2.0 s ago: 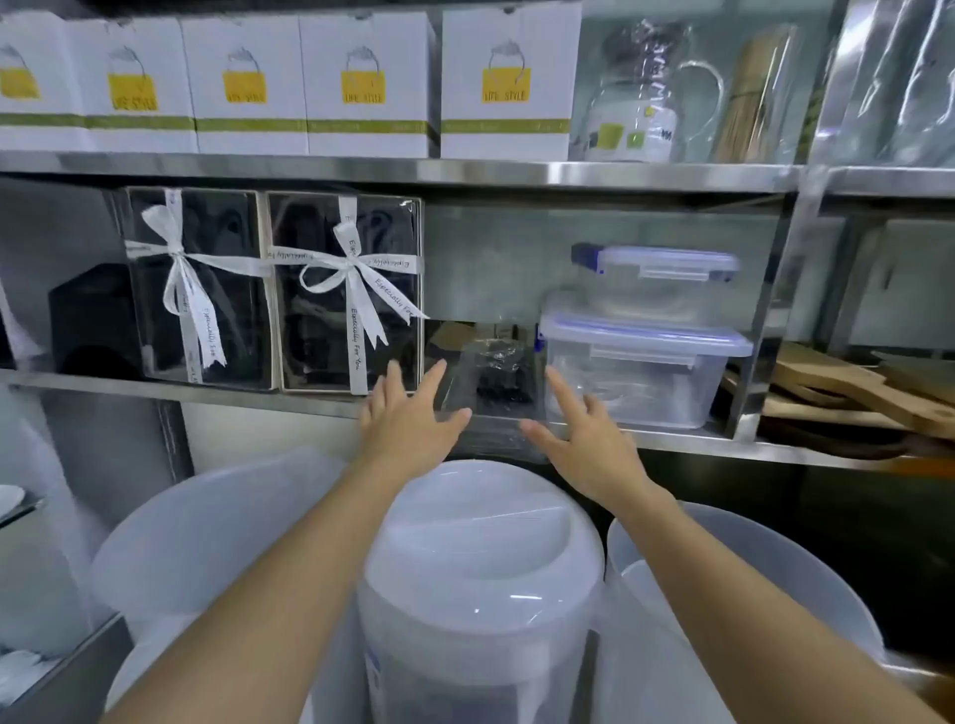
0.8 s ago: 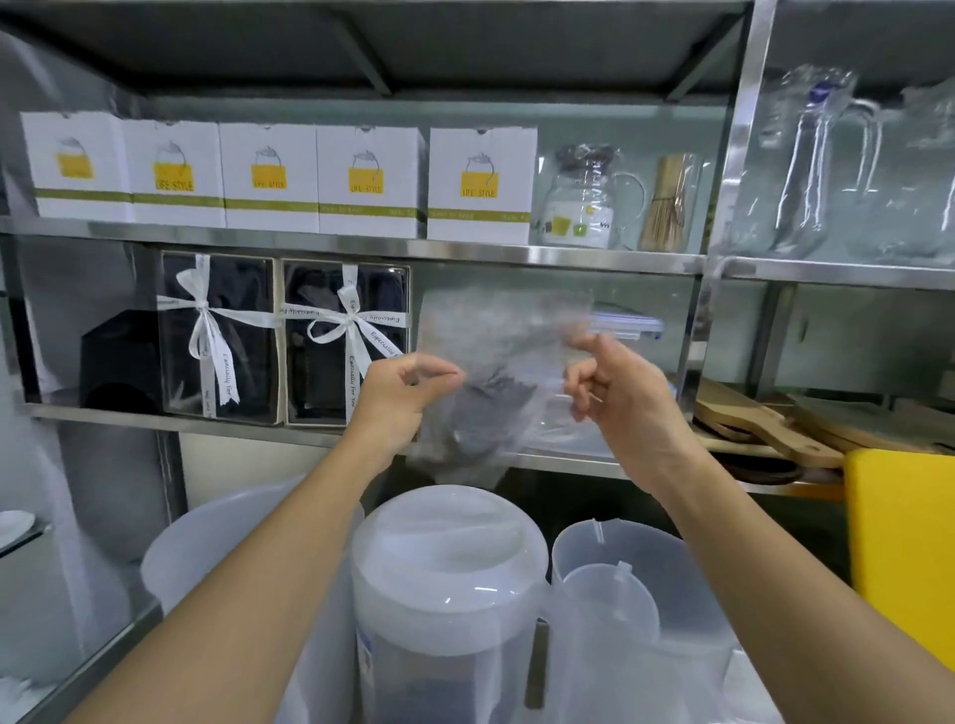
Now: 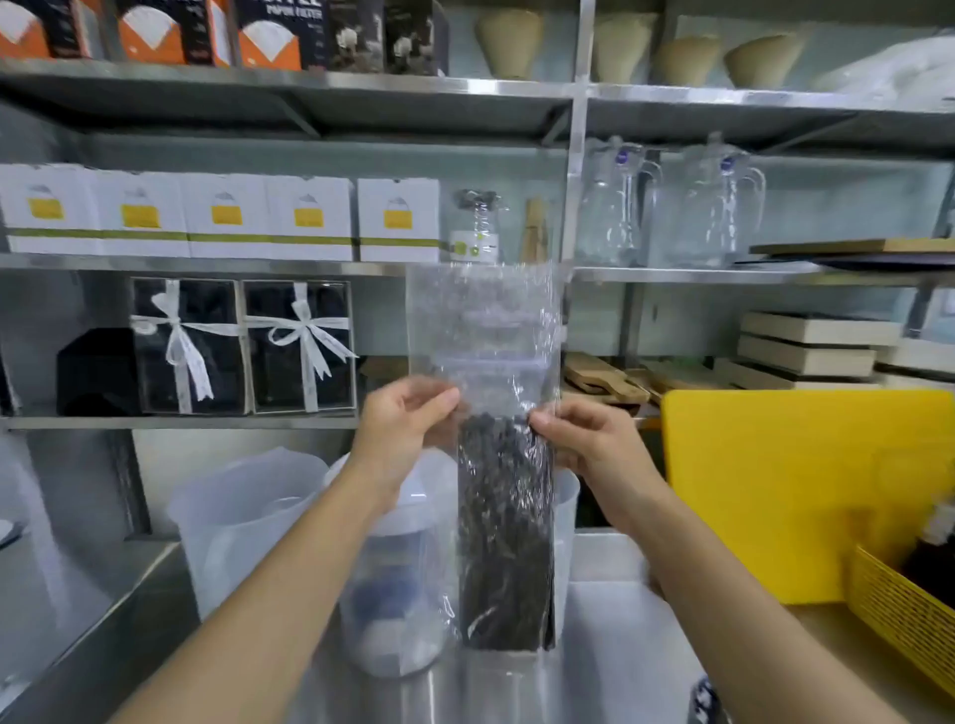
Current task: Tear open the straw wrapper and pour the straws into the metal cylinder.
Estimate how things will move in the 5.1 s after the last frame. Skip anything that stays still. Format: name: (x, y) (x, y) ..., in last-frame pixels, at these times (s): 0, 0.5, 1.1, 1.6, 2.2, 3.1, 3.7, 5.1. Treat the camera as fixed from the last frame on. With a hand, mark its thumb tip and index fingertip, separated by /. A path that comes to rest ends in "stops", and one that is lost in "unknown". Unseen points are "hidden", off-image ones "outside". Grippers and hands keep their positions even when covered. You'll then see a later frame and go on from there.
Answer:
clear plastic straw wrapper: (492, 448) (649, 575) (937, 598) outside (907, 588) outside (923, 614) (944, 607)
bundle of black straws: (506, 530) (672, 662) outside outside outside outside outside outside
left hand: (456, 396)/(459, 392) (606, 509)/(572, 497) outside/(904, 530) outside (704, 495)/(726, 487) outside/(934, 472) (867, 488)/(932, 501) (924, 468)/(813, 386)
right hand: (531, 420)/(528, 432) (690, 523)/(715, 551) (910, 525)/outside outside outside (929, 537)/(916, 526) (951, 528)/(916, 513) (953, 518)/outside

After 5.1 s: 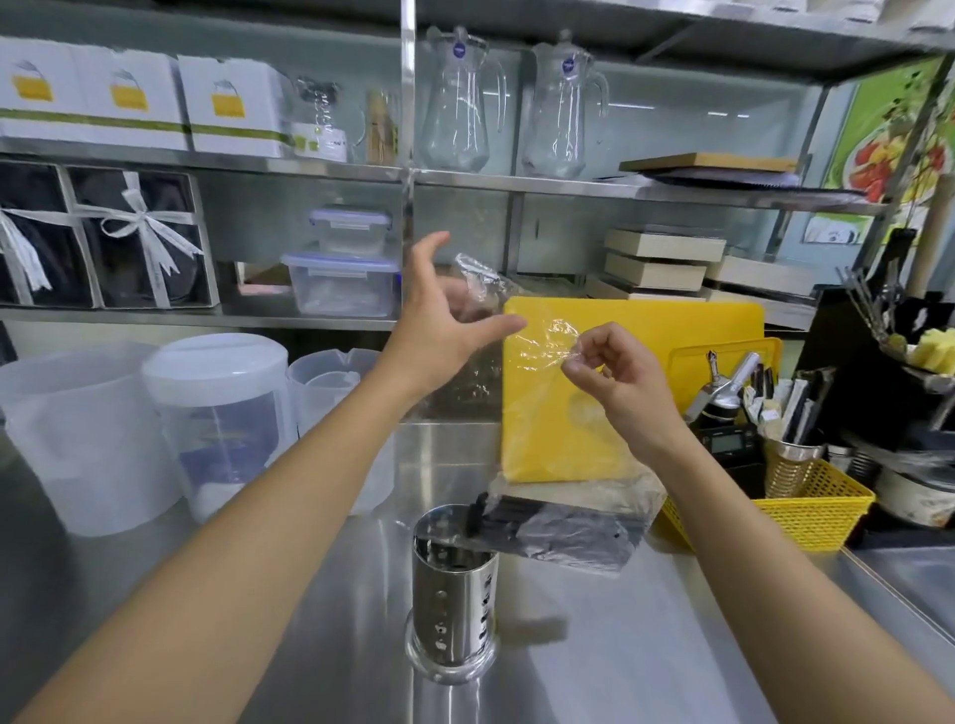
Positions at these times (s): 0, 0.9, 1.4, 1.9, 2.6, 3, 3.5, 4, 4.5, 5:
clear plastic straw wrapper: (530, 425) (543, 412) (559, 432) (567, 400) (570, 417) (565, 436) (538, 420) (554, 426) (566, 423) (565, 416)
bundle of black straws: (552, 530) (545, 503) (568, 539) (579, 479) (591, 504) (599, 511) (585, 500) (598, 505) (621, 503) (631, 499)
left hand: (521, 318)/(470, 256) (557, 275)/(537, 235) (586, 320)/(595, 326) (591, 293)/(592, 305) (593, 327)/(588, 273) (488, 343)/(439, 304) (422, 342)/(395, 327) (422, 346)/(406, 349) (425, 361)/(420, 356) (408, 351)/(424, 385)
right hand: (559, 363)/(573, 356) (608, 353)/(606, 356) (669, 351)/(676, 321) (678, 411)/(674, 412) (691, 425)/(688, 425) (693, 438)/(694, 438) (683, 423)/(681, 425) (685, 413)/(680, 415) (702, 393)/(702, 396) (701, 385)/(700, 389)

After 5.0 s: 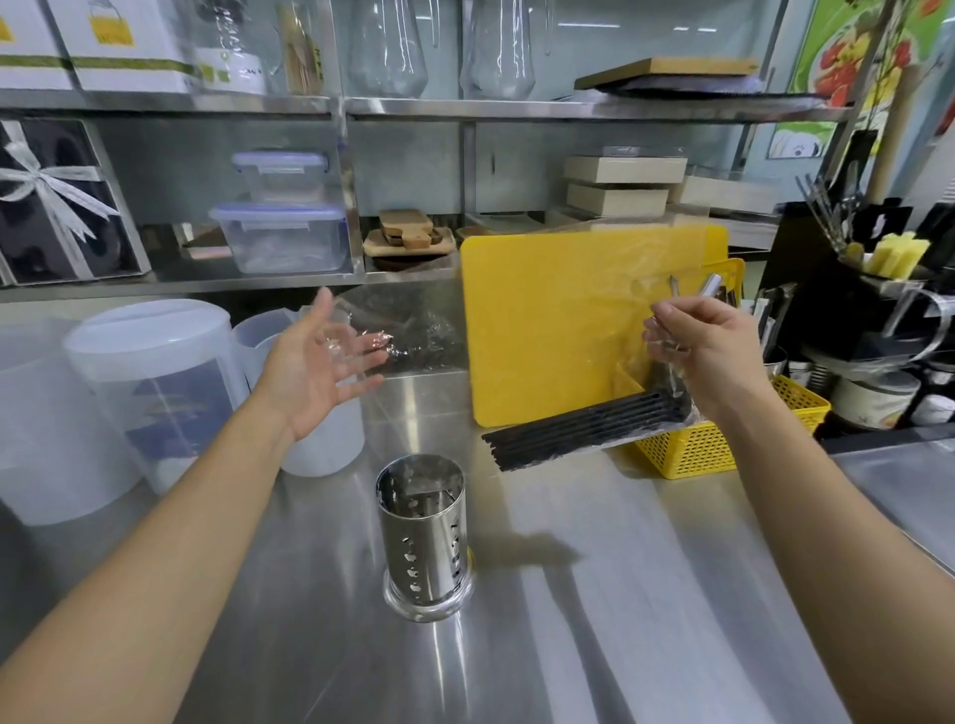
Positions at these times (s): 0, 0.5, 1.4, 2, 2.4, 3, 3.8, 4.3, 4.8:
clear plastic straw wrapper: (515, 351) (490, 352) (449, 337) (364, 355) (349, 363) (340, 360) (336, 340) (363, 306) (462, 222)
bundle of black straws: (585, 428) (553, 431) (522, 417) (455, 458) (437, 473) (419, 480) (420, 488) (428, 487) (428, 487)
left hand: (339, 296)/(362, 332) (324, 321)/(332, 324) (294, 357)/(296, 362) (265, 443)/(267, 455) (234, 397)/(241, 393) (253, 359)/(257, 361) (239, 342)/(248, 355) (239, 297)/(250, 305) (330, 211)/(341, 229)
right hand: (653, 306)/(652, 310) (630, 292)/(629, 295) (554, 242)/(561, 243) (417, 248)/(423, 243) (388, 247)/(398, 242) (510, 201)/(507, 197) (442, 239)/(450, 256) (496, 187)/(503, 209) (627, 166)/(628, 173)

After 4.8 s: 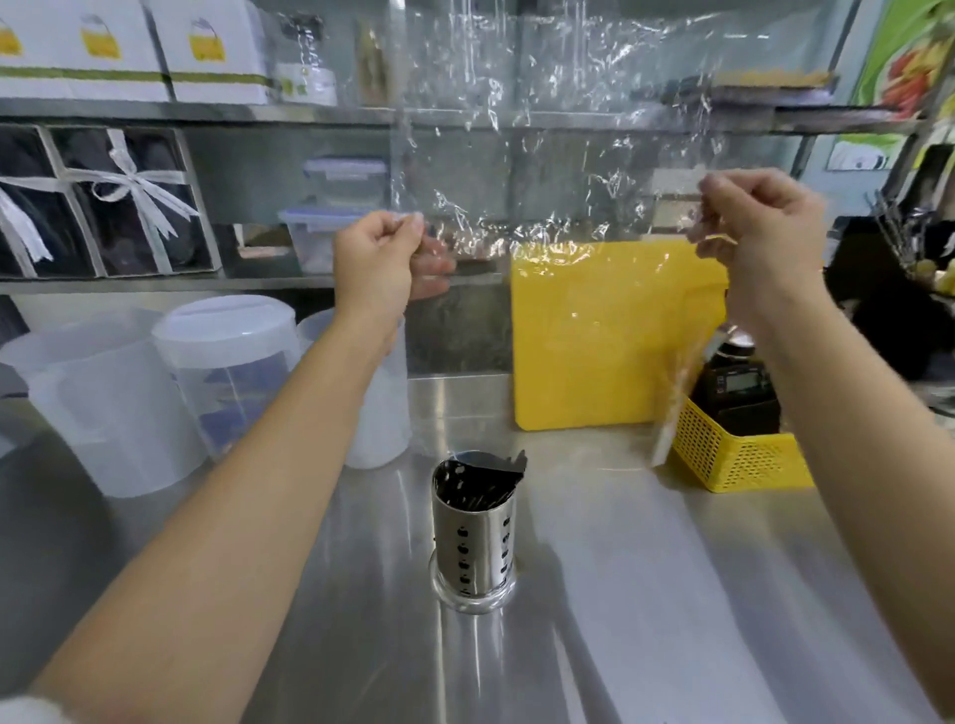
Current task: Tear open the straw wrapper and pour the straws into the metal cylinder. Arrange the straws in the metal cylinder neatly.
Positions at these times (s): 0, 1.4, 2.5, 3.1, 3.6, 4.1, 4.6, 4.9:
clear plastic straw wrapper: (552, 231) (742, 630) (675, 550) stops
bundle of black straws: (477, 482) (477, 482) (477, 482) (498, 476) (475, 475) (466, 471) stops
left hand: (416, 218)/(427, 234) (627, 573)/(629, 587) (489, 448)/(489, 445) (530, 479)/(502, 443) (474, 434)/(481, 430) (480, 417)/(475, 423) (435, 417)/(437, 411) (428, 409)/(430, 405)
right hand: (706, 179)/(707, 187) (777, 550)/(786, 561) (556, 471)/(554, 465) (516, 464)/(512, 451) (485, 436)/(483, 434) (474, 431)/(480, 428) (501, 421)/(502, 417) (488, 422)/(488, 416)

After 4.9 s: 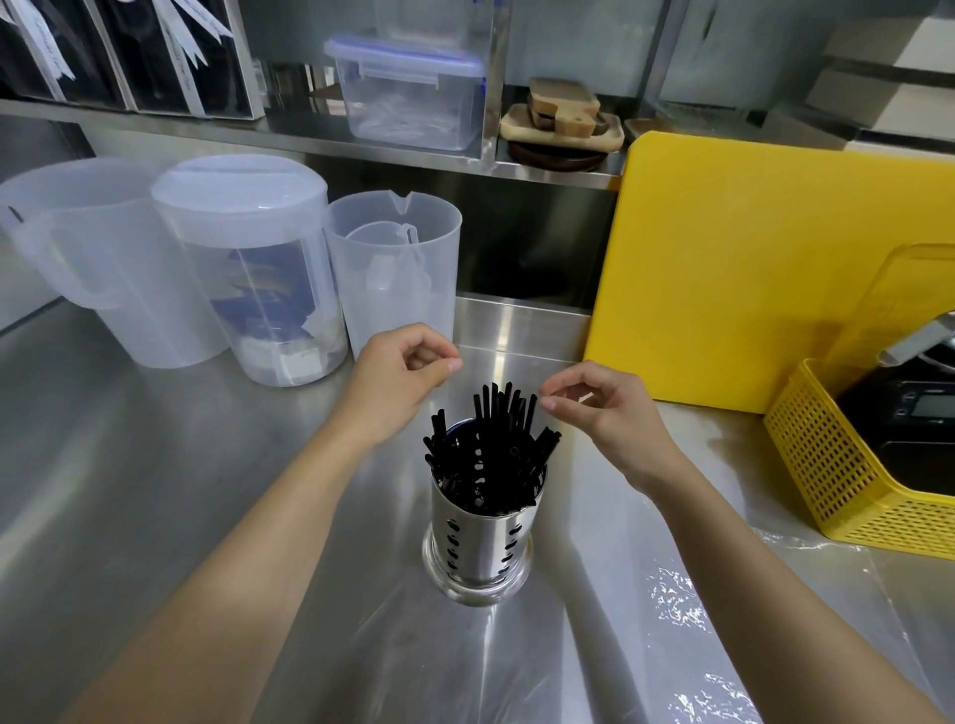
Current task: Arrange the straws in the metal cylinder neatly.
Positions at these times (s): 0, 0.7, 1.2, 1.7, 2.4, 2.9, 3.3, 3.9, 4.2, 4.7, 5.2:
single black straw: hidden hidden (485, 426) (478, 404) (475, 313) (486, 329) (463, 331) (514, 364) (510, 382) (471, 373) (536, 396)
pair of black straws: hidden hidden (544, 448) (541, 443) (573, 177) (504, 297) (515, 296) (509, 311) (500, 314) (622, 367) (546, 378)
left hand: (458, 363)/(460, 361) (483, 406)/(485, 389) (487, 400)/(484, 398) (478, 363)/(478, 365) (397, 188)/(416, 179) (401, 271)/(405, 252) (384, 249)/(404, 248) (440, 275)/(448, 258) (459, 279)/(473, 262) (471, 260)/(501, 260) (590, 318)/(604, 344)
right hand: (538, 400)/(539, 395) (534, 380)/(534, 385) (557, 434)/(558, 422) (540, 432)/(548, 433) (702, 204)/(715, 218) (596, 337)/(622, 354) (621, 344)/(635, 357) (597, 371)/(616, 383) (598, 371)/(612, 381) (719, 300)/(755, 302) (583, 298)/(579, 298)

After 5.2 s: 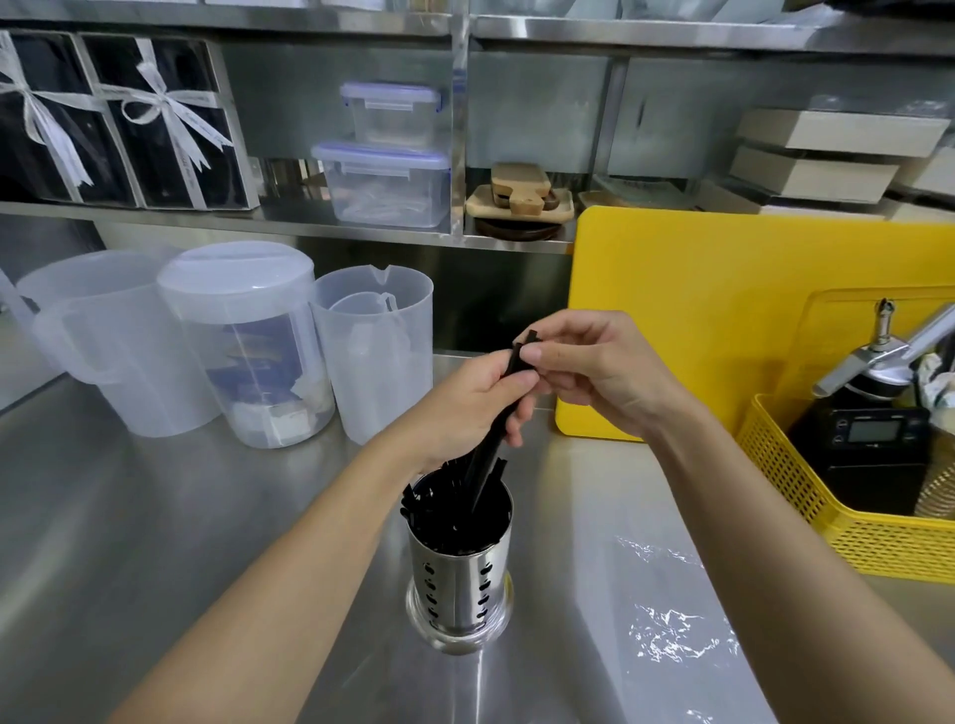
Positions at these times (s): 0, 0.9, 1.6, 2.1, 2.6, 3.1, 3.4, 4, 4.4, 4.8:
single black straw: (489, 440) (451, 369) (519, 419) (492, 458) hidden hidden hidden hidden hidden hidden
pair of black straws: (497, 424) (451, 361) (518, 408) (494, 449) hidden hidden hidden hidden hidden hidden
single black straw: hidden hidden hidden hidden hidden hidden hidden (504, 450) (483, 396) (453, 373)
left hand: (531, 371)/(544, 392) (401, 343)/(413, 322) (437, 369)/(437, 351) (497, 482)/(504, 457) (448, 413)/(452, 408) (494, 465)/(508, 450) (492, 464)/(497, 464) (498, 427)/(499, 413) (501, 392)/(496, 390) (446, 339)/(450, 351)
right hand: (522, 354)/(519, 355) (536, 326)/(527, 358) (512, 351)/(507, 396) (482, 428)/(485, 445) (526, 459)/(534, 458) (488, 479)/(510, 490) (493, 477)/(498, 479) (503, 426)/(515, 429) (502, 328)/(503, 312) (464, 412)/(450, 353)

